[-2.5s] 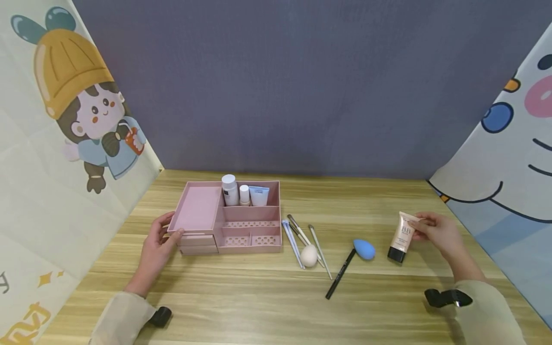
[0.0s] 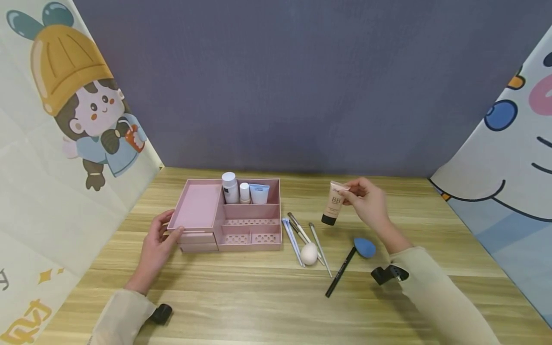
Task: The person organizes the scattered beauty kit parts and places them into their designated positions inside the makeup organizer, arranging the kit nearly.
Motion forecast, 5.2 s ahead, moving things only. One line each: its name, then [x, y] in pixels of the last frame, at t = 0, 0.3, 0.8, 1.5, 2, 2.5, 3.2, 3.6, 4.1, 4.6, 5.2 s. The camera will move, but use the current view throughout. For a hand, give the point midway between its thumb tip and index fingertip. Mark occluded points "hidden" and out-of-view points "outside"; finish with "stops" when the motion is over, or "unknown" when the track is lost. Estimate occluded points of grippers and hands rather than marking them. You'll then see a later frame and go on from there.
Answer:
beige BB cream tube with black cap: [334, 203] [324, 202] [309, 198] [293, 187] [283, 182] [275, 186] [273, 192] [272, 195] stops
right hand: [346, 189] [335, 189] [321, 187] [305, 177] [294, 172] [283, 176] [279, 184] [278, 191] [277, 192] [282, 191] [301, 201]

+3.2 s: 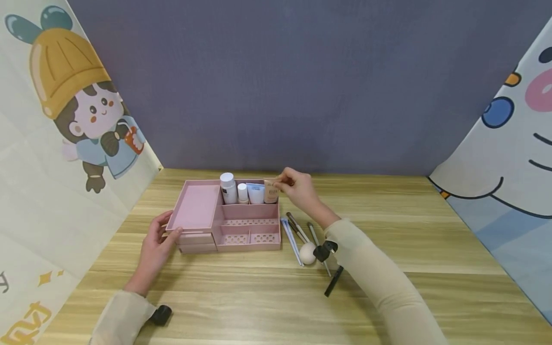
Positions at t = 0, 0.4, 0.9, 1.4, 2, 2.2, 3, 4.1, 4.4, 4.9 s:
right hand: [278, 184] [277, 190] [276, 192] [281, 191] [299, 200] [303, 205] [325, 219] [340, 244] [341, 259] [338, 265]

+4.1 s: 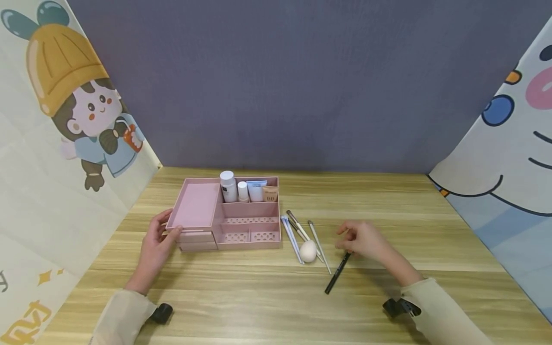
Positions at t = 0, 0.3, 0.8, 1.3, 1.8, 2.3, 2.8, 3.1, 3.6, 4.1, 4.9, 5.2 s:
black makeup pencil: [340, 268] [340, 268] [343, 271] [346, 267] [335, 247] [320, 232] [300, 222] [287, 216] [267, 210] [253, 208] [251, 216] [251, 216]
right hand: [340, 242] [341, 257] [338, 263] [340, 260] [329, 238] [312, 225] [292, 218] [280, 212] [259, 207] [245, 205] [244, 214] [247, 213]

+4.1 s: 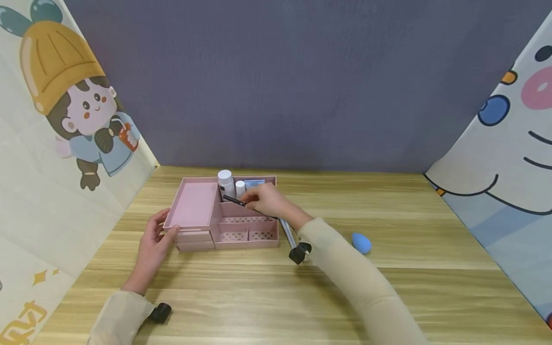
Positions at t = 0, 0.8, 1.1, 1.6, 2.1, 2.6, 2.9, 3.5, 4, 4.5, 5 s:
black makeup pencil: [251, 207] [249, 215] [250, 215] [246, 222] stops
right hand: [243, 205] [242, 213] [245, 213] [245, 210] [250, 209] [272, 212] [283, 219] [302, 238] [304, 248] [306, 250] [307, 245]

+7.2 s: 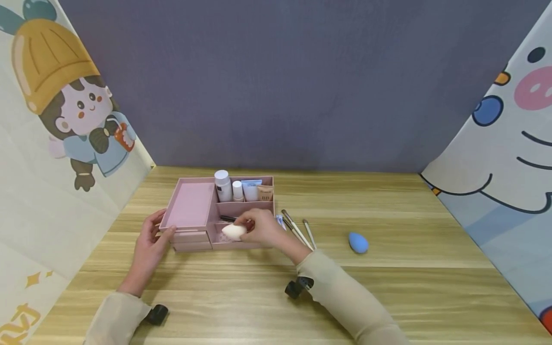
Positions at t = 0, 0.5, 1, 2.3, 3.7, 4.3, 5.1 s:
right hand: [240, 233] [236, 235] [235, 235] [271, 226] [337, 226] [358, 232] [362, 246]

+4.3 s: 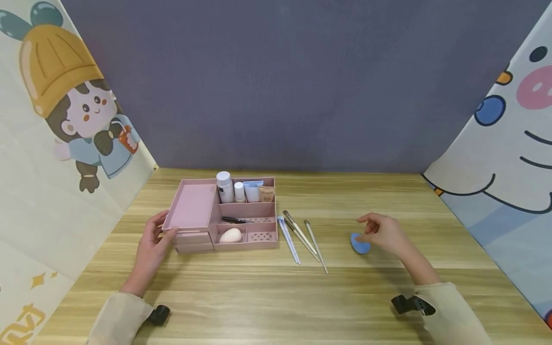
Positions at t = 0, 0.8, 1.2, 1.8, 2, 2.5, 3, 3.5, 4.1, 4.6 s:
blue makeup sponge: [361, 243] [361, 242] [362, 242] [356, 238] [350, 235] [330, 233] [310, 232] [292, 231] [276, 229] [262, 230]
right hand: [360, 232] [364, 246] [365, 246] [360, 241] [353, 239] [333, 236] [312, 237] [296, 236] [280, 233] [266, 234]

